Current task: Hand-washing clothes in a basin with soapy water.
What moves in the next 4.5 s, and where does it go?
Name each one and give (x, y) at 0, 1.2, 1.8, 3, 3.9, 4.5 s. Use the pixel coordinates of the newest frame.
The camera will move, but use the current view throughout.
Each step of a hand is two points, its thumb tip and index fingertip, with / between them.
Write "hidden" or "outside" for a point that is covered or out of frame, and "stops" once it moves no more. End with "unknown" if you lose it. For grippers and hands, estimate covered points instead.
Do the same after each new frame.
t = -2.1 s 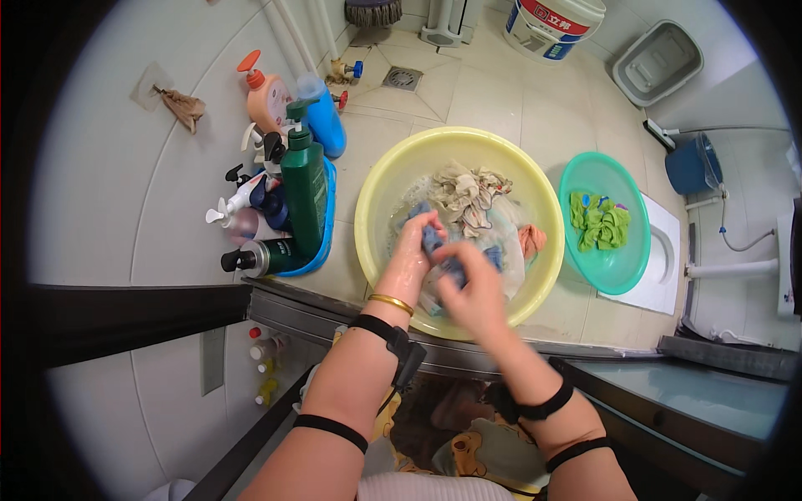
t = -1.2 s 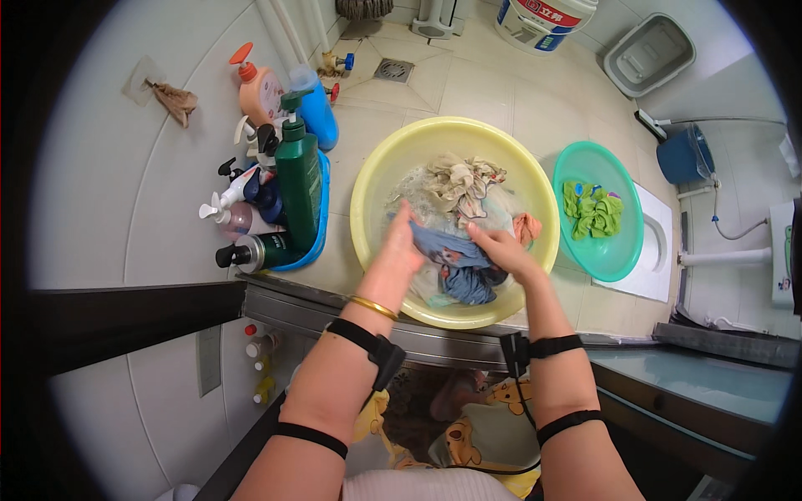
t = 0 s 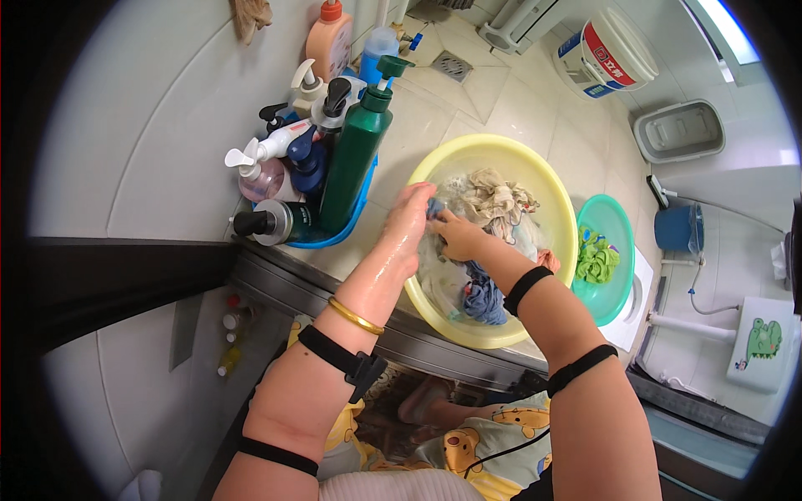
blue garment: (476, 278) (481, 266) (475, 265) (506, 250) (494, 280) (489, 262)
left hand: (431, 183)/(427, 186) (461, 218)/(473, 237) (478, 227)/(487, 230) (483, 229)/(496, 244) (475, 197)/(507, 219) (480, 204)/(505, 232)
right hand: (446, 238)/(431, 219) (485, 252)/(495, 251) (465, 262)/(474, 249) (481, 248)/(488, 249) (516, 237)/(516, 230) (473, 270)/(488, 262)

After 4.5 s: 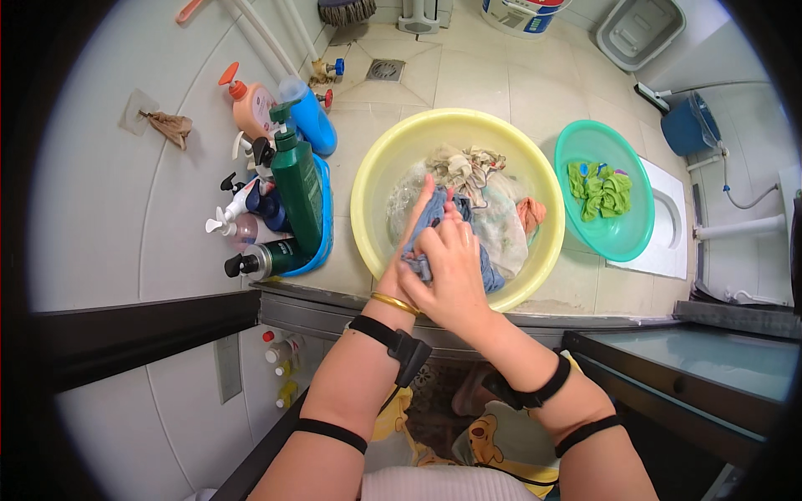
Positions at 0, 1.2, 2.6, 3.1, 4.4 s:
blue garment: (449, 232) (483, 257) (459, 237) (474, 242) (471, 236)
left hand: (426, 183)/(457, 198) (440, 213)/(466, 213) (453, 201)/(474, 206) (454, 188)/(471, 197) (455, 200)/(478, 208)
right hand: (430, 245)/(442, 232) (448, 209)/(448, 213) (452, 219)/(466, 232) (494, 196)/(485, 199) (483, 199)/(481, 217)

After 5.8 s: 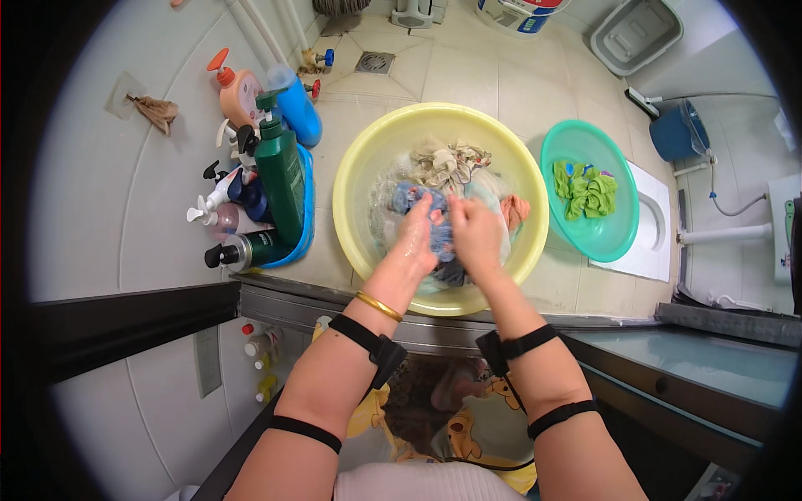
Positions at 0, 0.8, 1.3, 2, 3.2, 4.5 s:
blue garment: (437, 229) (456, 237) (430, 229) (429, 244) (401, 177) (386, 202)
left hand: (421, 192)/(439, 204) (441, 191)/(464, 201) (386, 174)/(404, 180) (410, 199)/(430, 205) (357, 179)/(365, 183) (336, 179)/(345, 175)
right hand: (450, 204)/(453, 213) (462, 195)/(471, 196) (441, 221)/(433, 204) (431, 205)/(442, 209) (423, 147)/(443, 126) (429, 176)/(389, 160)

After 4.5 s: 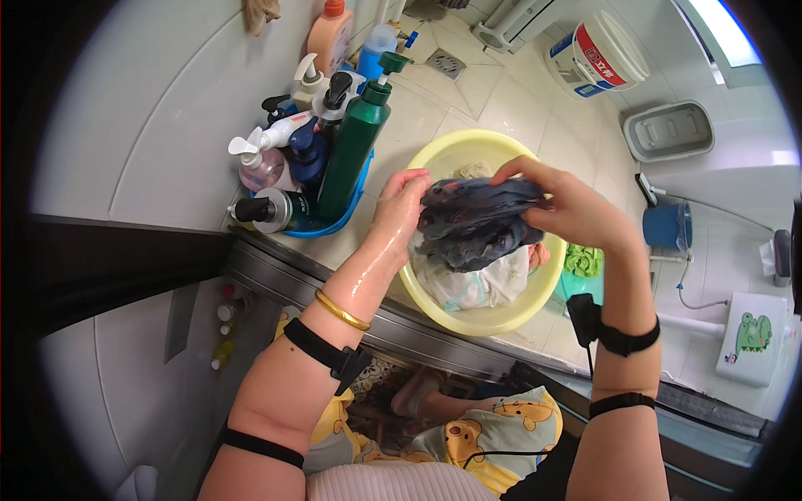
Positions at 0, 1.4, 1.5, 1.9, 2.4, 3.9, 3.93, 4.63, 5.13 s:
blue garment: (476, 222) (475, 219) (481, 241) (480, 225) (451, 224) (479, 236) (485, 236) (483, 249) (461, 233)
left hand: (428, 177)/(428, 173) (444, 185)/(487, 207) (468, 192)/(495, 216) (484, 212)/(506, 224) (471, 217)/(485, 222) (491, 218)/(496, 227) (494, 219)/(498, 228) (466, 201)/(480, 211) (471, 212)/(492, 219)
right hand: (534, 221)/(503, 189) (500, 254)/(504, 211) (493, 280)/(496, 246) (492, 220)/(505, 217) (491, 223)/(493, 224) (490, 228)/(490, 240) (495, 228)/(494, 239) (497, 283)/(490, 259) (475, 233)/(485, 226)

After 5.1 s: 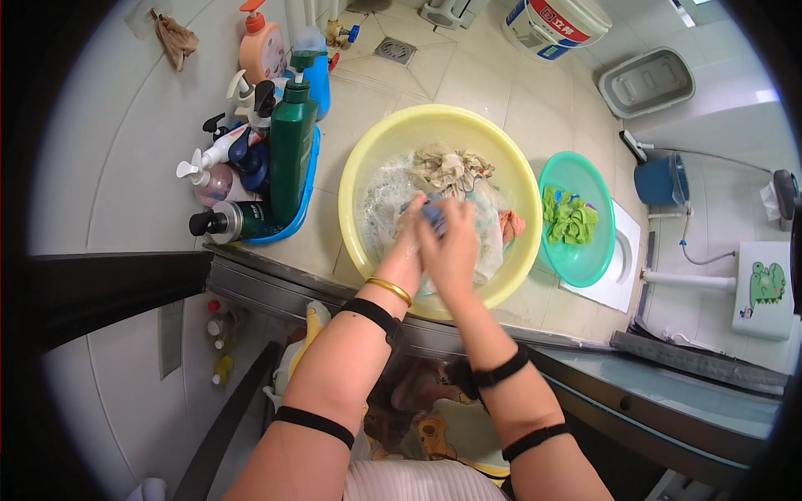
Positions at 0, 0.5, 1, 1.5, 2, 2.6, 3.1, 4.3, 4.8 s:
blue garment: (434, 217) (493, 221) (461, 218) (448, 220) (439, 214) (437, 215) (430, 225) (590, 206) (590, 206)
left hand: (444, 195)/(466, 198) (472, 199)/(497, 207) (460, 184)/(461, 194) (474, 193)/(461, 206) (445, 179)/(443, 180) (465, 185)/(464, 172) (448, 164)/(449, 197) (438, 203)/(429, 194) (416, 269)/(418, 236)
right hand: (445, 214)/(456, 206) (539, 193)/(524, 194) (486, 199)/(489, 198) (465, 203)/(455, 202) (483, 201)/(474, 191) (465, 207)/(442, 204) (447, 216)/(428, 212) (567, 212)/(544, 199) (469, 267)/(476, 242)

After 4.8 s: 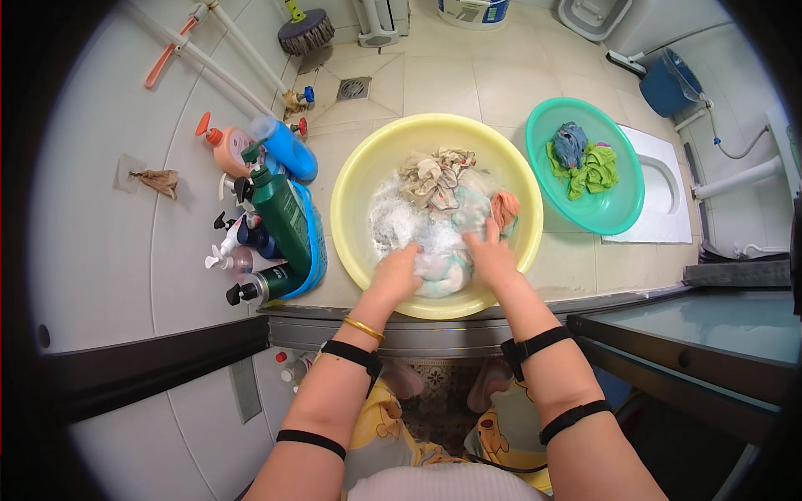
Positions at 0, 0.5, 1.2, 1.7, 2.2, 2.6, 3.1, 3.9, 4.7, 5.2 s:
white cloth with teal trim: (444, 250) (403, 212) (423, 250) (432, 237) (430, 231) (419, 227) (407, 234) (402, 233) (394, 220) (408, 254)
black garment: hidden hidden hidden (494, 192) (494, 192) (494, 192) (494, 192) (475, 222) (524, 239) (462, 251)
orange garment: (504, 209) (451, 262) (473, 251) (450, 258) (451, 282) stops
left hand: (421, 281)/(414, 250) (338, 200)/(344, 185) (388, 223)/(388, 211) (434, 278)/(427, 250) (429, 266)/(418, 244) (425, 228)/(412, 233) (384, 232)/(391, 216) (419, 266)/(418, 233) (458, 256)/(432, 205) (405, 206)/(403, 195)
right hand: (476, 260)/(473, 233) (467, 198)/(467, 179) (471, 217)/(482, 197) (445, 289)/(450, 290) (470, 220)/(485, 201) (432, 247)/(439, 238) (407, 268)/(405, 262) (467, 262)/(464, 247) (489, 174)/(491, 155) (439, 245)/(437, 193)

